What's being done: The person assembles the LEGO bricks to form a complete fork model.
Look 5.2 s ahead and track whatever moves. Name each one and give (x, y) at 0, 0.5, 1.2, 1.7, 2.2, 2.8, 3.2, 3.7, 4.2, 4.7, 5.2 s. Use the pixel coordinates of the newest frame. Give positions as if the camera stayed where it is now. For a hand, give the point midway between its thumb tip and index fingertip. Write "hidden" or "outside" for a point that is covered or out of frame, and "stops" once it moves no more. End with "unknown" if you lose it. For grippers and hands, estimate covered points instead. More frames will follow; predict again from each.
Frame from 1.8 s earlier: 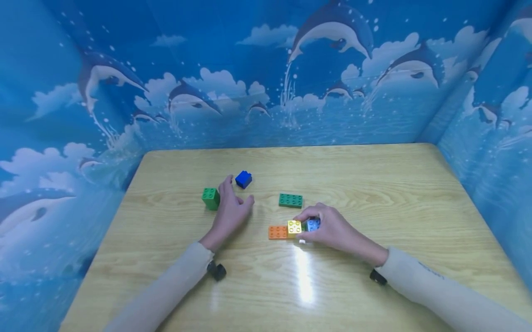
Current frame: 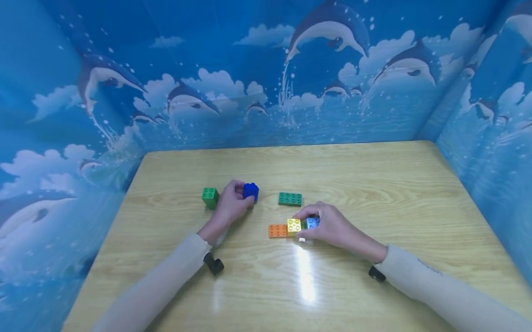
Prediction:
dark blue square brick: (251, 192) (262, 205) (269, 222) (272, 226) (274, 227) (274, 227) (274, 227) (274, 227) (274, 218) (273, 204) (273, 191)
orange, yellow, lime and light blue brick assembly: (293, 227) (293, 227) (294, 227) (294, 227) (294, 227) (294, 227) (294, 228) (294, 228) (294, 220) (293, 205) (292, 193)
left hand: (249, 192) (261, 205) (269, 224) (271, 228) (273, 231) (274, 233) (273, 232) (277, 233) (277, 225) (274, 209) (275, 195)
right hand: (296, 230) (296, 229) (295, 229) (296, 229) (295, 230) (296, 229) (308, 232) (309, 233) (311, 225) (309, 211) (305, 197)

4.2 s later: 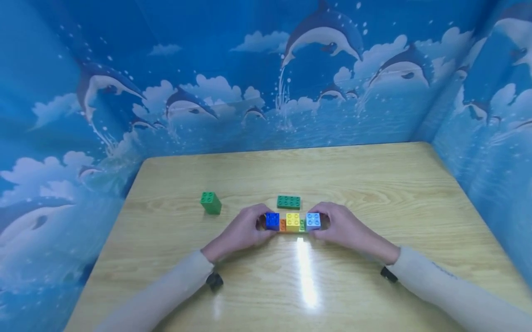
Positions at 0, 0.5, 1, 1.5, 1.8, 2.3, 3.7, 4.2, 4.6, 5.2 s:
dark blue square brick: (273, 220) (271, 207) (271, 193) (271, 192) (271, 192) (270, 194) (270, 192) (271, 192) stops
orange, yellow, lime and light blue brick assembly: (293, 222) (291, 208) (290, 195) stops
left hand: (276, 227) (272, 211) (273, 198) (274, 196) (275, 198) (274, 200) (285, 194) (285, 194) (280, 192) (265, 197)
right hand: (309, 227) (307, 213) (303, 199) (302, 200) (303, 202) (301, 201) (290, 195) stops

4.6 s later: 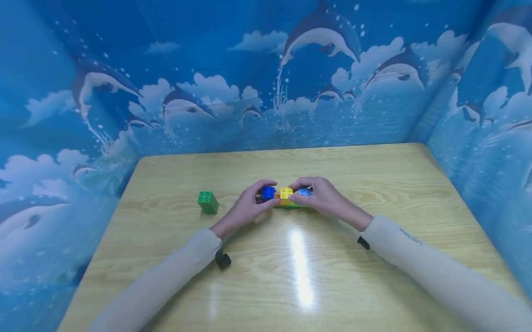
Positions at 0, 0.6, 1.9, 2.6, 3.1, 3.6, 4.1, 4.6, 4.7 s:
tall green brick stack: (208, 203) (208, 203) (208, 203) (209, 200) (221, 207) (252, 221) (282, 232) (293, 238) (293, 237)
left hand: (278, 192) (263, 197) (203, 217) (208, 198) (221, 208) (254, 221) (284, 234) (296, 240) (297, 241)

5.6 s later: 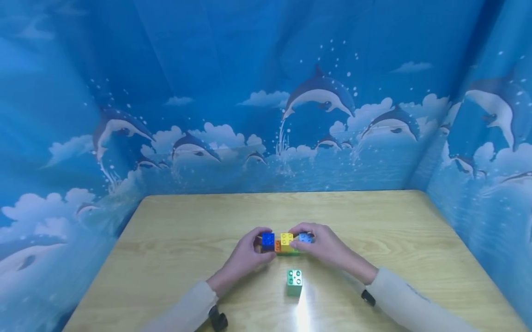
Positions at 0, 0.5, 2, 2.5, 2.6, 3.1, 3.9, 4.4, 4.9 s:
dark blue square brick: (269, 242) (268, 243) (268, 245) (271, 254) (270, 256) (270, 262) (270, 266) stops
orange, yellow, lime and light blue brick assembly: (287, 243) (287, 244) (292, 245) (295, 255) (295, 257) (296, 263) stops
left hand: (272, 244) (275, 249) (279, 252) (281, 263) (281, 264) (281, 272) (280, 276) (281, 279) (286, 278)
right hand: (288, 240) (296, 251) (302, 251) (306, 263) (306, 264) (306, 272) stops

